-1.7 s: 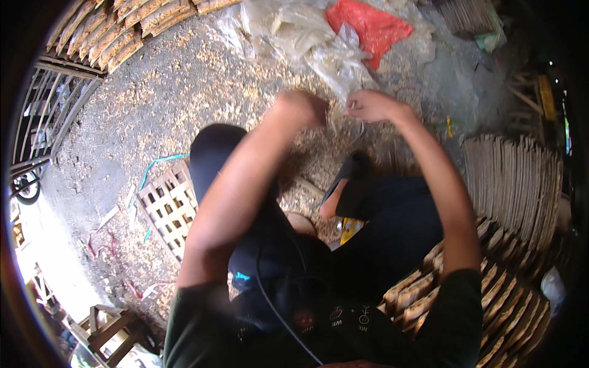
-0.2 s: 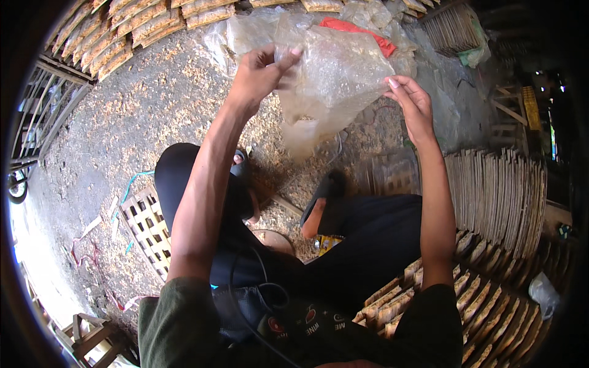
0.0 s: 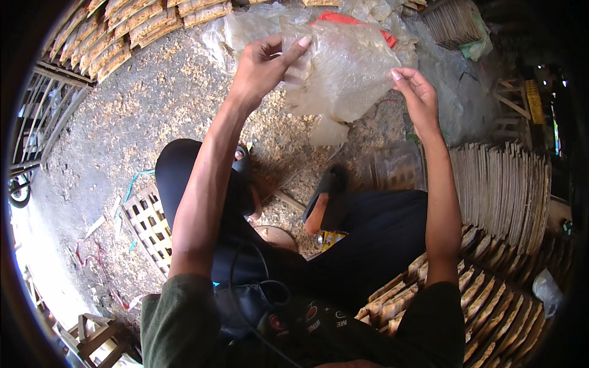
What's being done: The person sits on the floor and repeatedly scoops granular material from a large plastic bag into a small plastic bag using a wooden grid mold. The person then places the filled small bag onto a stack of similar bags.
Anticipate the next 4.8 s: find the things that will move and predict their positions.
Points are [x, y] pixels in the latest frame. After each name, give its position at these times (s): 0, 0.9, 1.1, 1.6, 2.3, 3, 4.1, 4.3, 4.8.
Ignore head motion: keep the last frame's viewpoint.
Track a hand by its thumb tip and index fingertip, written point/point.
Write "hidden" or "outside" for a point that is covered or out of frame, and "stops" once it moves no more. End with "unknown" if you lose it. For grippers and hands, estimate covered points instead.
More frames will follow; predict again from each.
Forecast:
translucent plastic sheet: [342, 75] [313, 96] [346, 73] [361, 103] [313, 95] [302, 97] [348, 84] [330, 90] [312, 79]
left hand: [311, 44]/[306, 52] [339, 26]/[345, 34] [335, 50]/[290, 1] [338, 82]/[353, 66] [302, 45]/[303, 55] [290, 46]/[298, 50] [315, 75]/[315, 86] [309, 54]/[321, 67] [292, 45]/[311, 53]
right hand: [396, 75]/[392, 71] [368, 75]/[367, 65] [405, 63]/[396, 56] [389, 73]/[380, 67] [364, 84]/[359, 77] [316, 102]/[343, 50] [402, 47]/[394, 55] [392, 58]/[400, 43] [302, 122]/[321, 65]

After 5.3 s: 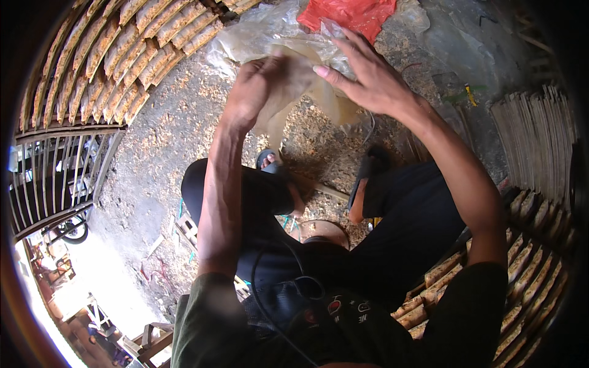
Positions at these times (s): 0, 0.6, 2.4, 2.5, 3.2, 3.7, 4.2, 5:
translucent plastic sheet: [299, 81] [339, 65] [327, 108] [333, 104] [336, 55] [332, 63] [331, 71] [321, 115]
left hand: [278, 52]/[299, 64] [283, 83]/[283, 79] [299, 123]/[298, 112] [301, 119]/[297, 110] [247, 55]/[266, 39] [286, 67]/[279, 49] [297, 75]/[279, 29] [297, 109]/[328, 80]
right hand: [314, 79]/[327, 32] [371, 8]/[363, 10] [383, 20]/[376, 3] [390, 15]/outside [437, 3]/outside [429, 6]/[427, 5] [376, 29]/[382, 20] [367, 134]/[339, 108]

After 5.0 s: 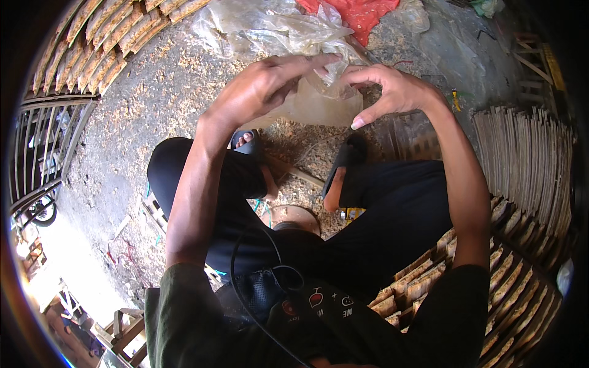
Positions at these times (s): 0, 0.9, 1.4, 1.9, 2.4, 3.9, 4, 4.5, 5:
translucent plastic sheet: [318, 97] [314, 79] [315, 68] [290, 64] [299, 80] [353, 44] [337, 47] [363, 43] [350, 66]
left hand: [292, 87]/[334, 61] [291, 54]/[302, 36] [290, 32]/[278, 17] [263, 47]/[295, 48] [278, 47]/[300, 50] [305, 61]/[288, 28] [295, 38]/[265, 14] [362, 83]/[355, 57] [336, 53]/[348, 58]
right hand: [362, 124]/[335, 92] [331, 103]/[327, 52] [342, 44]/[347, 40] [304, 109]/[297, 94] [320, 72]/[327, 33] [448, 17]/[429, 0] [442, 11]/outside [430, 4]/outside [383, 32]/[394, 11]

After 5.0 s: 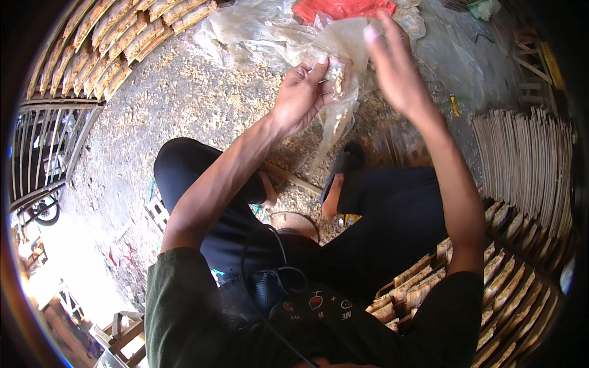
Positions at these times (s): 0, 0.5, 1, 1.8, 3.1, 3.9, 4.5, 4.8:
translucent plastic sheet: [341, 74] [327, 87] [310, 67] [297, 52] [314, 69] [317, 49] [289, 65] [285, 92]
left hand: [327, 61]/[339, 66] [303, 47]/[316, 57] [269, 18]/[286, 20] [231, 21]/[255, 9] [269, 42]/[268, 39] [241, 11]/[245, 6] [271, 22]/[294, 26] [259, 20]/[278, 20]
right hand: [369, 38]/[381, 17] [325, 110]/[352, 62] [330, 107]/[351, 62] [302, 121]/[315, 72] [385, 18]/[402, 4] [385, 18]/[405, 14] [311, 66]/[323, 25] [303, 71]/[313, 26]

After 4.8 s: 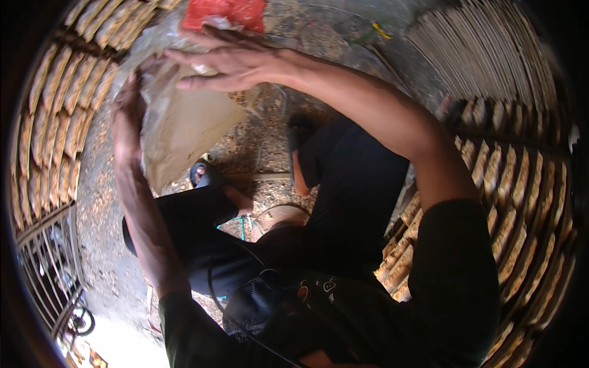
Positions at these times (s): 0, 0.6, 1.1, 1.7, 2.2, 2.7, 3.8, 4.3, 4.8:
translucent plastic sheet: [189, 115] [184, 114] [183, 107] [172, 116] [213, 70] [182, 62] [174, 81] [193, 122] [216, 121]
left hand: [133, 73]/[150, 60] [115, 91]/[121, 86] [129, 69]/[134, 67] [159, 62]/[175, 64] [181, 124]/[180, 92] [114, 93]/[124, 84] [132, 75]/[148, 62] [206, 74]/[213, 54] [206, 88]/[212, 72]
right hand: [188, 90]/[186, 43] [220, 72]/[227, 56] [358, 46]/[359, 33] [261, 32]/[255, 3] outside outside [179, 72]/[175, 15] [226, 83]/[197, 44] [248, 71]/[235, 53]

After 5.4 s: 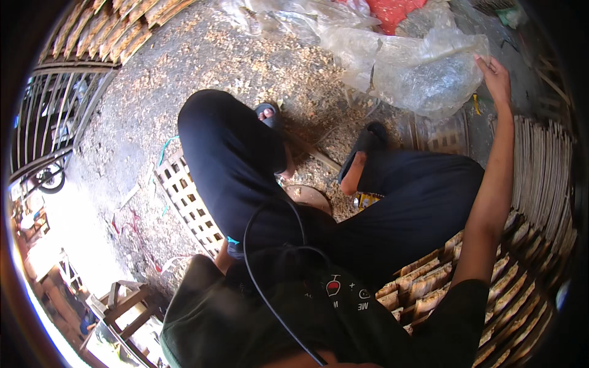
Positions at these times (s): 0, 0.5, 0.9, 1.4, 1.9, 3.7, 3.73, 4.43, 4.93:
translucent plastic sheet: [419, 72] [441, 76] [443, 76] [442, 75] [439, 84] [395, 44] [388, 44] [333, 54] [335, 19]
woven bamboo lattice tray: [191, 204] [191, 204] [191, 204] [182, 200] [171, 201] [305, 91] stops
left hand: [218, 210]/[216, 213] [193, 214]/[193, 215] [192, 207]/[191, 207] [215, 207]/[212, 207] [173, 216]/[169, 215] [318, 68]/[300, 10] [320, 62]/[293, 3] [246, 5]/outside outside
right hand: [476, 56]/[478, 57] [497, 63]/[501, 66] [496, 62]/[497, 68] [494, 57]/[496, 66] [489, 56]/[490, 59] [423, 8]/outside [417, 5]/outside [379, 54]/[384, 42] outside

